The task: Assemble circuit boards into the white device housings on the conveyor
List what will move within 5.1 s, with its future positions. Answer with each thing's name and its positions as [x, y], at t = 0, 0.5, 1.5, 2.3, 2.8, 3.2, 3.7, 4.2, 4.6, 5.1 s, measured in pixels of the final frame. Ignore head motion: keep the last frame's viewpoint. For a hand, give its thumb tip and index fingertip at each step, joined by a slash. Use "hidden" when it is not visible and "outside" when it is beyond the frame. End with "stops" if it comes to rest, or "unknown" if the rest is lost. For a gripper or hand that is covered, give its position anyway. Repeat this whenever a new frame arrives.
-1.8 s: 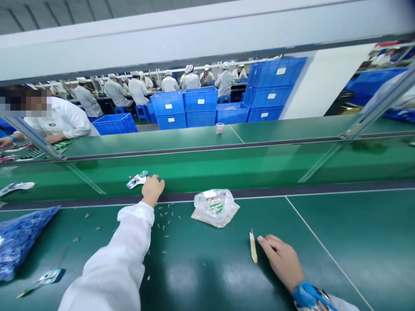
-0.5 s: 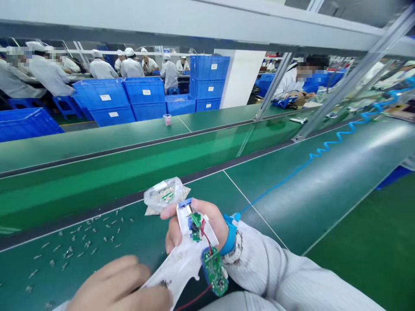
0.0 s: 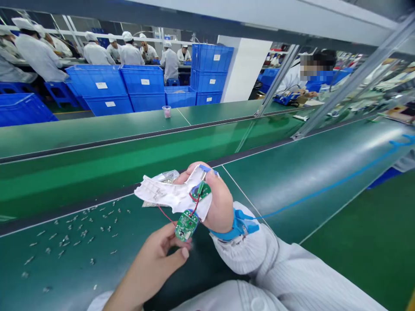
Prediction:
white device housing with wired circuit board: [178, 195] [167, 209] [163, 237] [154, 224] [158, 223] [158, 237] [160, 249] [162, 246] [163, 250] [167, 242]
left hand: [188, 243]/[186, 233] [177, 232]/[166, 214] [165, 236]/[159, 224] [161, 226]/[152, 219] [166, 226]/[159, 212] [163, 239]/[155, 204] [162, 254]/[155, 211] [166, 254]/[159, 212] [170, 253]/[164, 211] [171, 242]/[169, 215]
right hand: [208, 168]/[191, 172] [186, 183]/[178, 186] [169, 200]/[163, 197] [165, 208]/[166, 222] [173, 206]/[166, 217] [170, 223]/[176, 240] [172, 231]/[180, 252] [175, 233]/[187, 253] [173, 235]/[189, 254] [179, 237]/[192, 253]

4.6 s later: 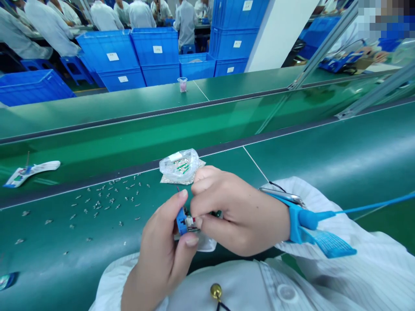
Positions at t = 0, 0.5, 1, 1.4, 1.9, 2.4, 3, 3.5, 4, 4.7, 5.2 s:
white device housing with wired circuit board: [195, 232] [194, 221] [214, 141] stops
tiny white component: hidden hidden hidden hidden hidden [156, 307] [156, 307] [156, 307] [156, 307] [170, 239] [179, 197]
left hand: [195, 231]/[188, 189] [193, 218]/[191, 193] [155, 232]/[147, 209] [138, 291]/[145, 282] unknown
right hand: [198, 213]/[215, 234] [203, 216]/[217, 232] [230, 121]/[228, 123] [229, 195]/[228, 197] [219, 241]/[219, 240] [221, 233]/[224, 236] [219, 227]/[221, 229] [219, 224]/[220, 229] [167, 301]/[157, 294] [152, 305]/[159, 298] [182, 193]/[180, 199]

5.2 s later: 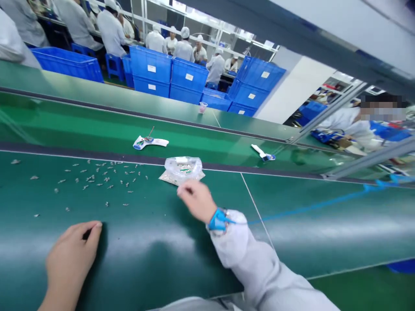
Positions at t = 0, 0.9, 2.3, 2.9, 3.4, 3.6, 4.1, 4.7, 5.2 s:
white device housing with wired circuit board: [149, 142] [149, 142] [188, 174] [190, 190] [198, 176] [195, 170] [195, 169] [190, 172] [186, 182]
left hand: [99, 224]/[101, 225] [185, 163]/[187, 166] [184, 171]/[195, 175] [189, 189]/[207, 197] [181, 186]/[194, 183] [184, 181]/[188, 184] [186, 186]/[178, 180] [180, 174]/[171, 168] [167, 164]/[170, 165]
right hand: [180, 191]/[176, 196] [194, 163]/[197, 164] [204, 170]/[197, 170] [211, 181]/[202, 181] [211, 180]/[206, 174] [208, 181]/[204, 175] [198, 188]/[194, 182] [192, 188]/[186, 178] [197, 190]/[187, 181]

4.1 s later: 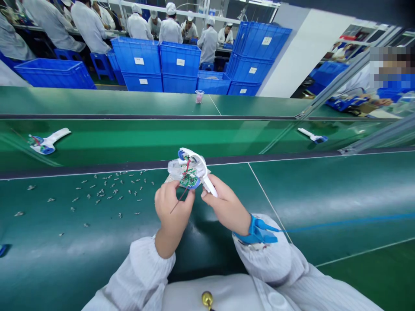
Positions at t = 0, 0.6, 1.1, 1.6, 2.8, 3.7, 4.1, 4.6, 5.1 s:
white device housing with wired circuit board: [196, 171] [190, 176] [188, 187] [199, 205] [204, 204] [214, 226] [217, 231] [213, 224] [203, 204]
left hand: [191, 191]/[181, 185] [182, 181]/[172, 177] [165, 178]/[170, 176] [184, 197]/[177, 184] [185, 180]/[184, 172] [183, 197]/[189, 175] [190, 205]/[194, 176] [195, 206]/[198, 186] [187, 201]/[181, 180]
right hand: [202, 193]/[198, 186] [196, 195]/[189, 184] [201, 198]/[190, 186] [179, 190]/[181, 199] [193, 193]/[198, 202] [202, 192]/[206, 210] [204, 196]/[213, 212] [210, 200]/[224, 213] [196, 193]/[192, 207]

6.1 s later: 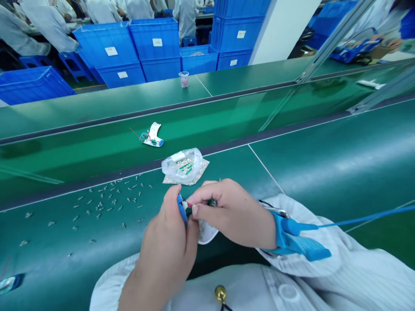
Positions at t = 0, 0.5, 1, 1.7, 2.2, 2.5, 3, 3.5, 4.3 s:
white device housing with wired circuit board: [201, 225] [212, 110] [214, 100] stops
white device housing with wired circuit board: [152, 136] [152, 136] [163, 125] [173, 182] [178, 210] [183, 220] [183, 222] [192, 239] [190, 202]
left hand: [187, 211]/[181, 188] [183, 208]/[175, 184] [185, 220]/[190, 202] [172, 195]/[158, 176] [167, 203]/[169, 191] [178, 207]/[172, 201] [173, 226]/[169, 207] [188, 245]/[186, 227] [184, 201]/[189, 195]
right hand: [197, 209]/[192, 222] [224, 102]/[220, 106] [166, 142]/[167, 137] [195, 156]/[199, 162] [185, 193]/[183, 191] [165, 209]/[179, 211] [180, 184]/[174, 185] [171, 221]/[186, 226] [195, 183]/[190, 198]

